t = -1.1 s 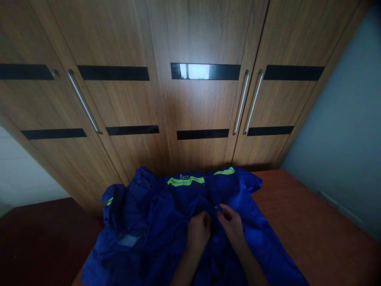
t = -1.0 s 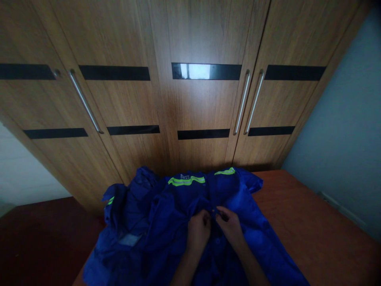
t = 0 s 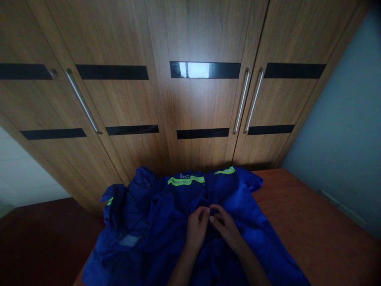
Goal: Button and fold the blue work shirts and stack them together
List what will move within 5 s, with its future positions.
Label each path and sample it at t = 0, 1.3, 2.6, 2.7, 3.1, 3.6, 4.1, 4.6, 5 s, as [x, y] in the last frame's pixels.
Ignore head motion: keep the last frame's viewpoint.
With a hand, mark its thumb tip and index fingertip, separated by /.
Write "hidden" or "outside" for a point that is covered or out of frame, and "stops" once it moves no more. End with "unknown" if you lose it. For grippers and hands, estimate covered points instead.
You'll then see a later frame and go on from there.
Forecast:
blue work shirt with reflective stripes: [213, 232] [216, 234] [216, 227] stops
left hand: [209, 211]/[212, 212] [214, 220]/[218, 222] [207, 203]/[208, 202] [208, 206]/[210, 205] [203, 205]/[207, 205] [209, 186]/[210, 184] [207, 189]/[207, 186] [210, 193]/[210, 190] [207, 194]/[204, 188]
right hand: [211, 218]/[208, 209] [217, 210]/[217, 217] [222, 195]/[222, 192] [222, 195]/[221, 192] [222, 197]/[219, 193] [219, 196]/[217, 191] [214, 199]/[212, 196] stops

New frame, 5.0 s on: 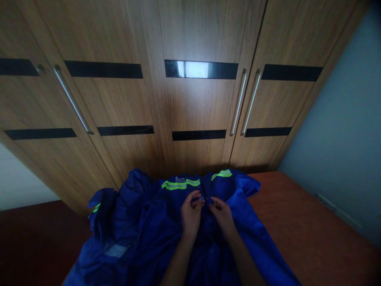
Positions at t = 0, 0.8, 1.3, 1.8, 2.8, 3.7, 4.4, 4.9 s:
left hand: [202, 199]/[200, 193] [201, 201]/[201, 197] [200, 204]/[203, 198] [202, 205]/[206, 200] [199, 206]/[201, 195] [202, 207]/[206, 204] [198, 202]/[205, 198] [202, 196]/[202, 195]
right hand: [209, 203]/[208, 200] [208, 206]/[207, 201] [206, 209]/[206, 202] [205, 211]/[205, 201] [206, 210]/[201, 203] [209, 203]/[208, 208] [210, 192]/[213, 191] [216, 192]/[215, 186]

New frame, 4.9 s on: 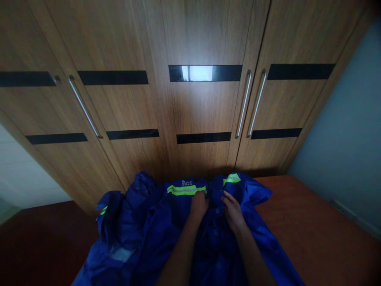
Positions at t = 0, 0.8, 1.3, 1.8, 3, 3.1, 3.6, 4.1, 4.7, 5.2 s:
right hand: [221, 196]/[220, 190] [214, 204]/[210, 196] [214, 203]/[212, 196] [211, 204]/[212, 196] [208, 209]/[206, 195] [209, 207]/[207, 195] [211, 203]/[209, 198] [211, 203]/[208, 199] [211, 202]/[210, 202] [215, 201]/[215, 205]

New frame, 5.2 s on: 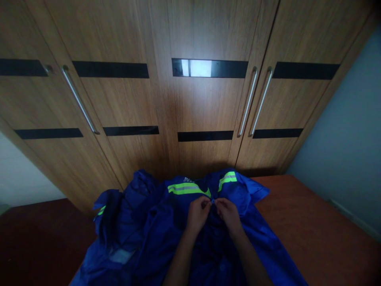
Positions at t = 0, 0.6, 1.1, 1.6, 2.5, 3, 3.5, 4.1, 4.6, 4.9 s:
blue work shirt with reflective stripes: [214, 236] [215, 233] [215, 231] [216, 230] [215, 228] stops
left hand: [211, 202]/[213, 204] [212, 198]/[215, 192] [210, 182]/[208, 180] [203, 172]/[204, 173] [210, 186]/[211, 187] [208, 187]/[209, 187] [207, 188]/[211, 187] [206, 188]/[208, 187] [209, 191]/[211, 189] [208, 192]/[209, 191]
right hand: [217, 200]/[217, 204] [214, 191]/[214, 193] [223, 190]/[223, 181] [224, 186]/[227, 178] [214, 194]/[213, 184] [212, 198]/[212, 187] [212, 198]/[213, 185] [210, 199]/[208, 187] [214, 193]/[212, 191] [213, 194]/[211, 193]

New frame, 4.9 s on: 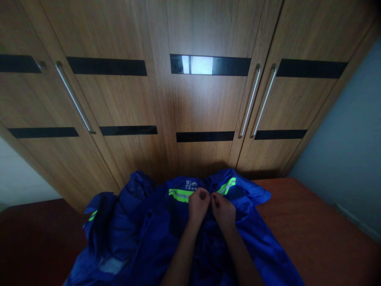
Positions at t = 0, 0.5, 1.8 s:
blue work shirt with reflective stripes: [213, 235] [213, 235] [217, 253]
left hand: [207, 195]/[209, 195] [209, 197]/[209, 193] [205, 217]/[209, 208]
right hand: [213, 198]/[210, 196] [214, 192]/[214, 201] [222, 207]/[221, 200]

